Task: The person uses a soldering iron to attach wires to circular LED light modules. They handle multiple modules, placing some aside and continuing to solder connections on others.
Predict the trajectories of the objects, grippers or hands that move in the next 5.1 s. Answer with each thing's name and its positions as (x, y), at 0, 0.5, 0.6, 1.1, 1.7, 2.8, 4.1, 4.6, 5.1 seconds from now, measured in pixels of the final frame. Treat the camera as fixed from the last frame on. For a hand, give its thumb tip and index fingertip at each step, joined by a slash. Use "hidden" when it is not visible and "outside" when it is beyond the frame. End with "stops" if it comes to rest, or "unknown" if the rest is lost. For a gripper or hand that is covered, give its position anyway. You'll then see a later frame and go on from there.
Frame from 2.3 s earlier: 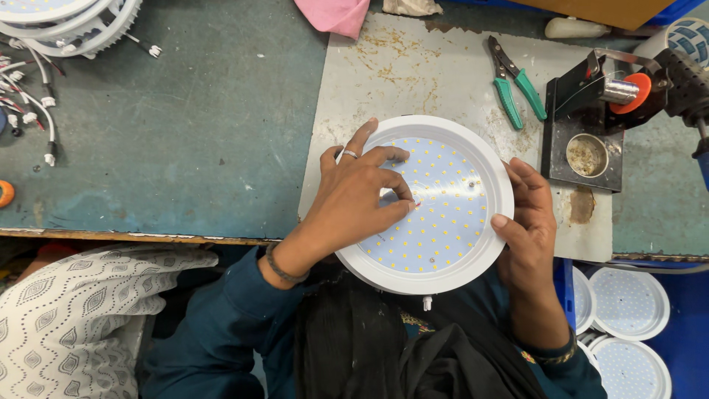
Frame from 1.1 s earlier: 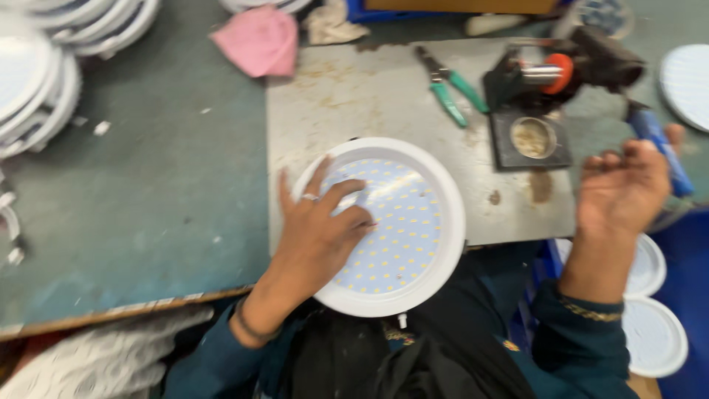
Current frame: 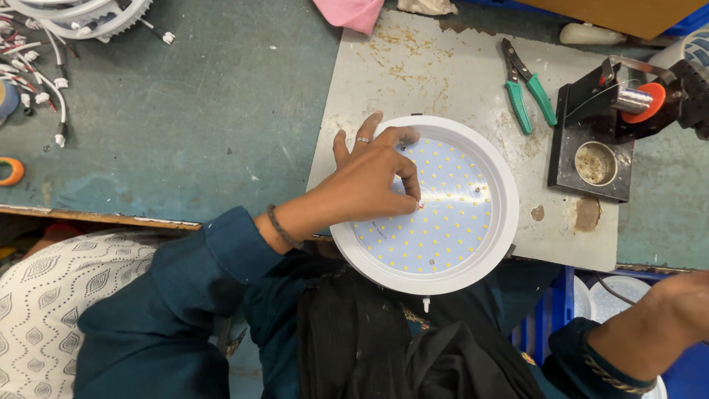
blue soldering iron: hidden (635, 224) (597, 225) (548, 213) (567, 206) (615, 206) (663, 209) outside (698, 224)
left hand: (409, 210)/(408, 205) (407, 210)/(408, 201) (408, 211)/(407, 201) (407, 210)/(408, 201) (408, 209)/(410, 202) (412, 206)/(412, 201) (426, 207)/(426, 198) (423, 205)/(424, 196) (421, 209)/(420, 197)
right hand: outside (704, 255)/(658, 235) (661, 232)/(629, 225) (573, 195)/(562, 187) (607, 192)/(587, 188) (681, 205)/(643, 198) (621, 207)/(614, 199) (694, 225)/(677, 218) (694, 222)/(677, 215)

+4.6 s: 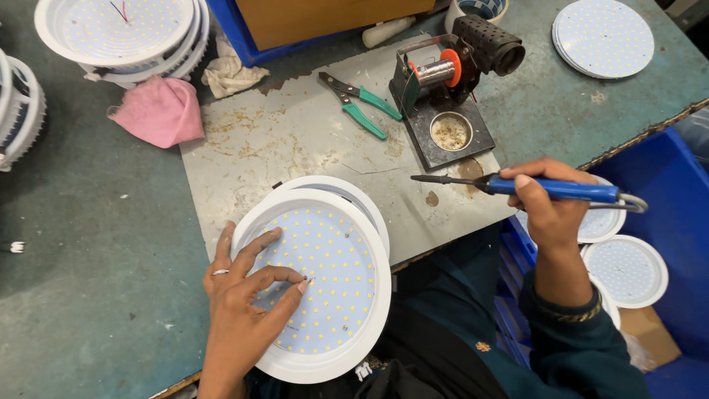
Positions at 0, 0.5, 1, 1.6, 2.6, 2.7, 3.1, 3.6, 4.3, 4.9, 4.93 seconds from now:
blue soldering iron: (516, 186) (514, 184) (513, 183) (592, 180) (454, 198) (457, 197) (448, 181) (337, 148) (395, 198) stops
round white LED light module: (309, 285) (309, 289) (311, 288) (326, 272) (322, 267) (322, 269) (304, 286) (297, 307) (312, 258) stops
left hand: (301, 291)/(297, 282) (301, 295)/(294, 285) (301, 295)/(295, 286) (313, 284)/(312, 278) (313, 275)/(311, 272) (313, 275)/(312, 272) (302, 289)/(292, 277) (280, 365)/(259, 358) (308, 268)/(313, 258) (308, 274)/(298, 276) (307, 274)/(297, 277)
right hand: (520, 177)/(509, 174) (520, 173)/(510, 170) (522, 168)/(511, 168) (585, 183)/(565, 186) (477, 177)/(469, 184) (483, 177)/(477, 183) (482, 181)/(468, 166) (362, 169)/(347, 149) (385, 254)/(393, 217) stops

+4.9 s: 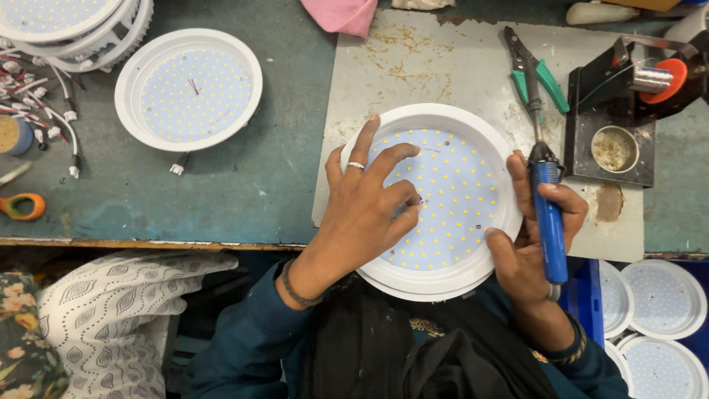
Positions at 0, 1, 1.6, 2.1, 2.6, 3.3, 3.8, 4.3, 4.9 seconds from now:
blue soldering iron: (545, 177) (572, 183) (591, 234) (564, 228) (575, 227) (610, 209) (629, 209) (519, 199) (516, 141)
round white LED light module: (430, 201) (424, 201) (422, 202) (419, 204) (418, 205) (411, 209) (314, 67) (301, 29) (301, 29)
round white LED light module: (420, 206) (420, 206) (420, 206) (420, 206) (420, 206) (420, 206) (420, 206) (406, 212) (420, 207)
left hand: (414, 209)/(405, 208) (410, 209)/(406, 208) (407, 210)/(404, 206) (406, 211)/(403, 207) (404, 211)/(402, 208) (367, 162)/(352, 139) (264, 96)/(240, 61) (352, 188)/(341, 168) (396, 233)/(404, 208)
right hand: (490, 231)/(542, 194) (537, 218)/(582, 186) (624, 235)/(625, 229) (573, 219)/(575, 211) (597, 219)/(591, 212) (633, 257)/(640, 210) (646, 259)/(644, 215) (493, 232)/(520, 196) (491, 210)/(516, 154)

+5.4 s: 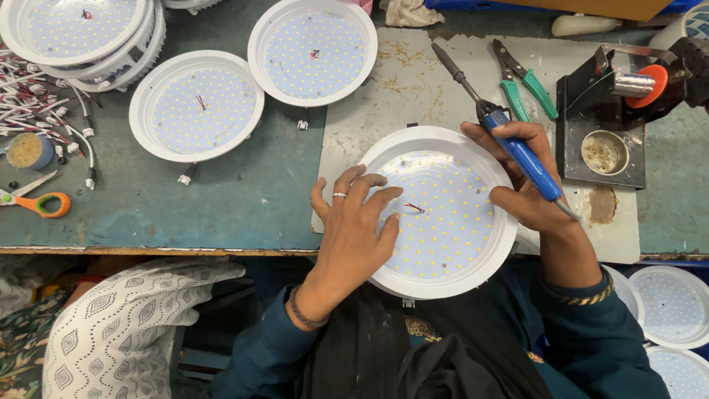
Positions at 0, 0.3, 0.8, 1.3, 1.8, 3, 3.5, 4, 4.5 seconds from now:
blue soldering iron: (500, 125) (500, 125) (514, 213) (510, 143) (504, 161) (504, 167) (503, 174) stops
round white LED light module: (427, 212) (427, 212) (406, 211) (406, 203) stops
left hand: (395, 221)/(399, 194) (399, 223)/(404, 208) (341, 211)/(326, 170) (392, 165)/(404, 146) (412, 204)/(411, 197) (400, 206)/(392, 204) (398, 213)/(399, 205) (395, 201)/(389, 198) (397, 207)/(396, 202)
right hand: (492, 192)/(499, 134) (492, 191)/(500, 133) (464, 245)/(514, 219) (472, 201)/(504, 157) (474, 208)/(498, 174) (472, 211)/(501, 176) (470, 214)/(498, 184) stops

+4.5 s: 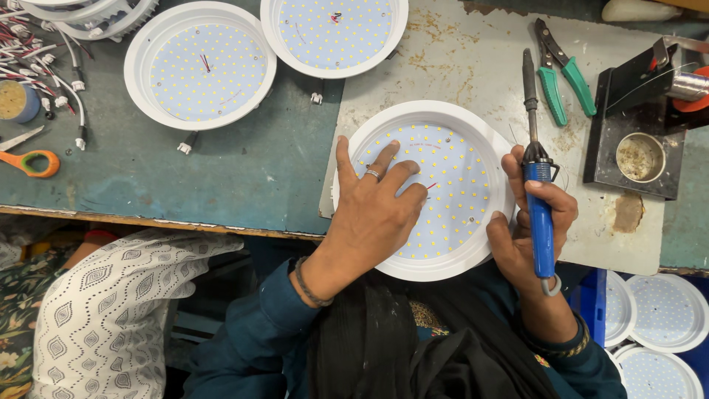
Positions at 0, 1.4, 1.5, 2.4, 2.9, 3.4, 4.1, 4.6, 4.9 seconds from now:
blue soldering iron: (537, 176) (554, 241) (554, 241) (555, 233) (566, 247) (530, 243) (601, 216) (574, 213) (579, 193)
round white LED light module: (422, 191) (423, 195) (423, 194) (422, 196) (420, 194) (417, 196) (428, 195) (445, 195) (434, 219)
left hand: (418, 201)/(418, 195) (413, 203)/(408, 198) (413, 204)/(409, 198) (412, 203)/(408, 199) (411, 203)/(407, 197) (406, 206)/(404, 196) (493, 274)/(519, 251) (432, 152)/(458, 139) (399, 199)/(426, 172)
right hand: (496, 214)/(533, 186) (561, 241)/(548, 229) (558, 240)/(546, 230) (569, 235)/(555, 225) (576, 250)/(567, 232) (527, 278)/(533, 235) (555, 231)/(602, 215) (497, 247)/(575, 212) (503, 241)/(578, 195)

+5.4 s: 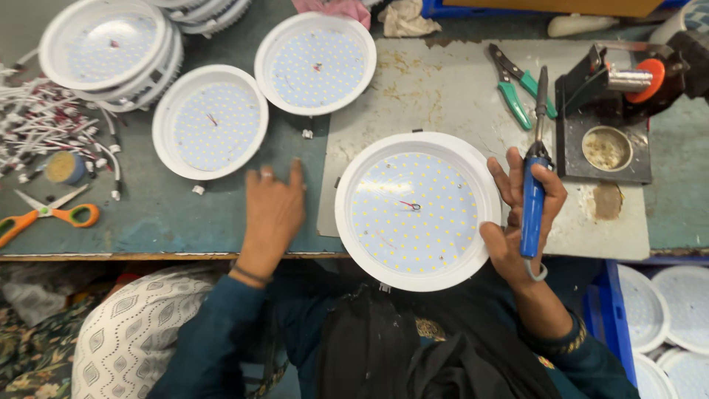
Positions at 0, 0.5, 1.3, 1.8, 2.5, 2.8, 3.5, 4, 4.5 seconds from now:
blue soldering iron: (536, 171) (533, 169) (525, 166) (523, 165) (520, 166) (519, 166) (514, 168) (531, 182) (548, 250)
round white LED light module: (415, 212) (420, 213) (417, 213) (417, 216) (419, 218) (417, 218) (413, 220) (407, 221) (406, 225)
left hand: (303, 178)/(296, 151) (393, 218)/(407, 206) (401, 201)/(414, 201) (397, 209)/(411, 212) (411, 228)/(413, 222) (414, 226)/(416, 222) (405, 223)/(403, 218) (398, 224)/(392, 225) (395, 229)/(392, 227)
right hand: (489, 224)/(535, 172) (488, 223)/(530, 170) (486, 222)/(518, 169) (487, 223)/(515, 171) (487, 222)/(513, 171) (486, 221)/(512, 170) (483, 223)/(506, 171) (499, 218)/(532, 182) (562, 245)/(559, 237)

